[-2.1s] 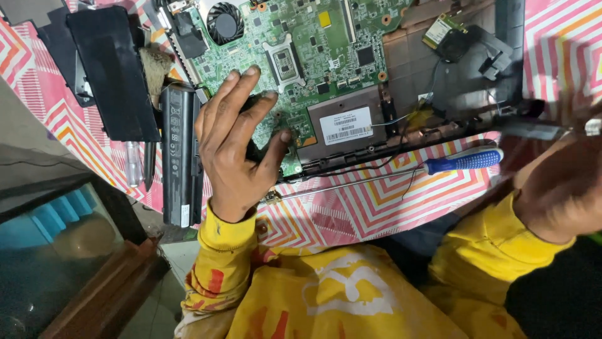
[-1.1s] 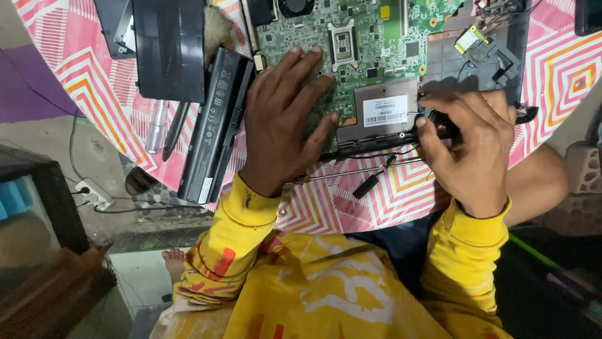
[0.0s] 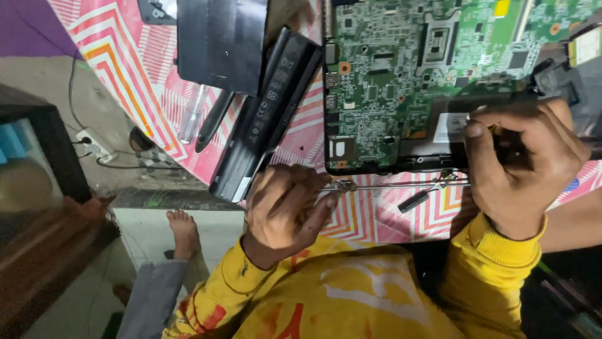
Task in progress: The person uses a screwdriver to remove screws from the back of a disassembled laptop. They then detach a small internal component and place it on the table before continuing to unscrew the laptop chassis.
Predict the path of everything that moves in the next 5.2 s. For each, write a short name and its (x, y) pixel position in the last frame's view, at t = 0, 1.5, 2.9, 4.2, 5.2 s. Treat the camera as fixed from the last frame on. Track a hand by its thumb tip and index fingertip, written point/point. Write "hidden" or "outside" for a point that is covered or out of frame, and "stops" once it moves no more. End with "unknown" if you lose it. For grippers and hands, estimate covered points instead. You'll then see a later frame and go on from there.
black plastic bracket with thin wires: (557, 83) (545, 88) (494, 99) hidden (569, 114)
left hand: (332, 197)/(326, 179) (334, 185)/(322, 182) (331, 183)/(319, 180) (350, 191)/(340, 186) (350, 194)/(336, 189)
right hand: (480, 113)/(478, 124) outside/(600, 147) outside outside (569, 116)/(587, 84)

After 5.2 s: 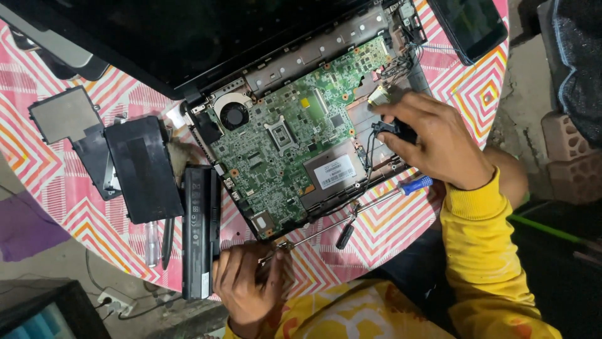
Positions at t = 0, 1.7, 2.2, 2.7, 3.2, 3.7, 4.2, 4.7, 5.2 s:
small wireless card with yellow label: (380, 95) (380, 95) (380, 95) (378, 100) (380, 110) (385, 114) (425, 105) (477, 86) (474, 198)
black plastic bracket with thin wires: (400, 130) (378, 150) (378, 150) (378, 150) (378, 150) (378, 150) (378, 150) (378, 150) (396, 159)
left hand: (275, 251)/(270, 252) (267, 253)/(265, 248) (272, 251)/(267, 251) (272, 252)/(270, 252) (274, 252)/(268, 252) (278, 263)/(274, 261) (405, 92)/(433, 75) (411, 84)/(429, 57) (395, 166)/(395, 154)
right hand: (379, 138)/(375, 117) (461, 294)/(450, 284) (412, 112)/(404, 101) (376, 108)/(393, 87) (378, 120)/(385, 104) (374, 129)/(389, 105) (420, 125)/(421, 96) (471, 96)/(480, 71) (476, 207)/(485, 181)

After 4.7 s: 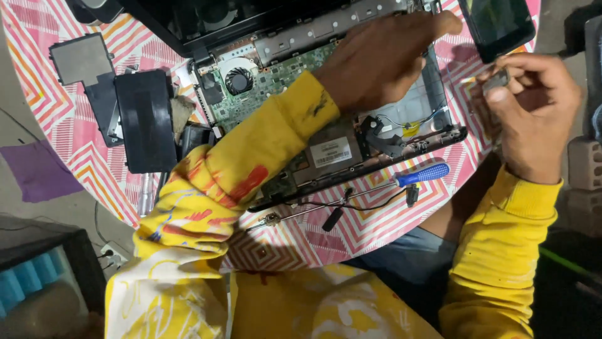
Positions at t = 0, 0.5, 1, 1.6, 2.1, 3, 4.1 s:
small wireless card with yellow label: (495, 81) (474, 200) hidden hidden hidden hidden hidden
black plastic bracket with thin wires: (378, 137) (398, 148) (366, 258) (281, 246) (260, 231) (281, 205) (292, 225)
black cable with drive connector: (412, 195) (412, 195) (412, 195) hidden hidden (395, 154) (392, 118)
left hand: (423, 67)/(446, 41) (394, 152)/(396, 140) (365, 280)/(359, 270) (291, 260)/(273, 238) (271, 239)/(252, 219) (290, 217)/(279, 201) (291, 238)/(285, 214)
right hand: (485, 89)/(501, 66) (472, 206)/(486, 182) (376, 271)/(393, 254) (383, 206)/(403, 209) (336, 233)/(329, 221) (373, 154)/(374, 150) (334, 240)/(333, 238)

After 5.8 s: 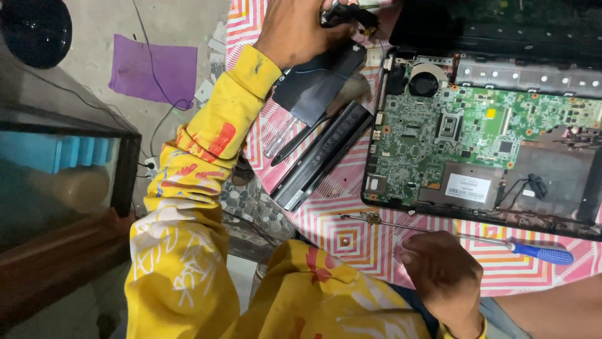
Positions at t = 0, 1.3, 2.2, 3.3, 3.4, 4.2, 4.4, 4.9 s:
clear-handled screwdriver: (279, 137) (279, 137) (279, 137) (279, 137) (279, 137) (287, 123) stops
left hand: (353, 28)/(336, 12) (429, 210)/(431, 199) (428, 204)/(437, 200) (404, 263)/(410, 254) (364, 217)/(361, 216) (282, 130)/(291, 110) (282, 133)/(296, 108) (279, 144)/(300, 105)
right hand: (408, 253)/(408, 251) (448, 211)/(453, 214) (454, 209)/(450, 209) (447, 247)/(444, 249) (446, 248)/(443, 249) (443, 250)/(440, 249) (442, 250)/(440, 248) (438, 248)/(437, 248)

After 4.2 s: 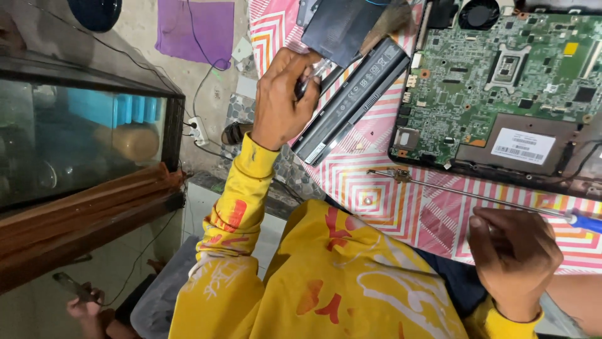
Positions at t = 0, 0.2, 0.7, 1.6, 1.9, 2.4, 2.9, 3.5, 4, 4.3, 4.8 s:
clear-handled screwdriver: (315, 73) (318, 70) (314, 73) (500, 259) outside outside outside outside outside stops
left hand: (308, 78)/(318, 54) (307, 81)/(323, 52) (302, 93)/(327, 47) (501, 274)/(510, 259) (502, 202)/(512, 184) (497, 167)/(502, 156) (501, 168)/(505, 155) (500, 168)/(506, 155) (503, 167)/(505, 155) (503, 165)/(506, 156) (503, 170)/(512, 159)
right hand: (481, 218)/(478, 216) (480, 218)/(478, 216) (477, 216)/(475, 216) (514, 250)/(519, 230) outside (578, 238)/(540, 241) (567, 223)/(544, 227) (568, 227)/(541, 228) (575, 223)/(553, 221) (574, 223)/(548, 220) (574, 224)/(565, 219)

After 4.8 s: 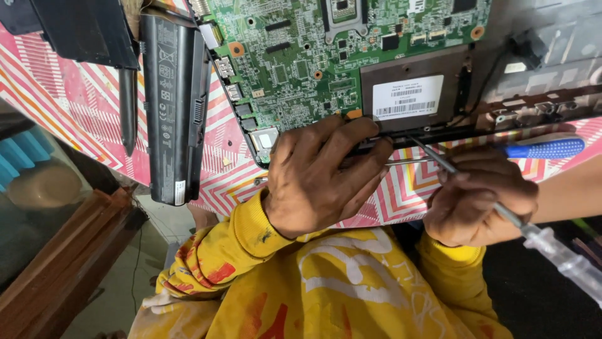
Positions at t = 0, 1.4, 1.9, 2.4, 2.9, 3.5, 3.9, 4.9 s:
clear-handled screwdriver: (527, 229) (551, 249) (547, 239) (542, 242) (548, 248) (536, 241) (539, 264) (566, 234)
left hand: (385, 160)/(392, 142) (416, 152)/(425, 140) (422, 155)/(415, 145) (423, 161)/(420, 146) (411, 159)/(415, 148) (414, 156)/(417, 144) (418, 161)/(414, 149) (421, 163)/(418, 149)
right hand: (482, 190)/(474, 179) (504, 205)/(479, 186) (502, 192)/(471, 195) (500, 194)/(484, 183) (506, 197)/(493, 195) (484, 193)/(470, 191) (494, 203)/(478, 203) (536, 184)/(512, 179)

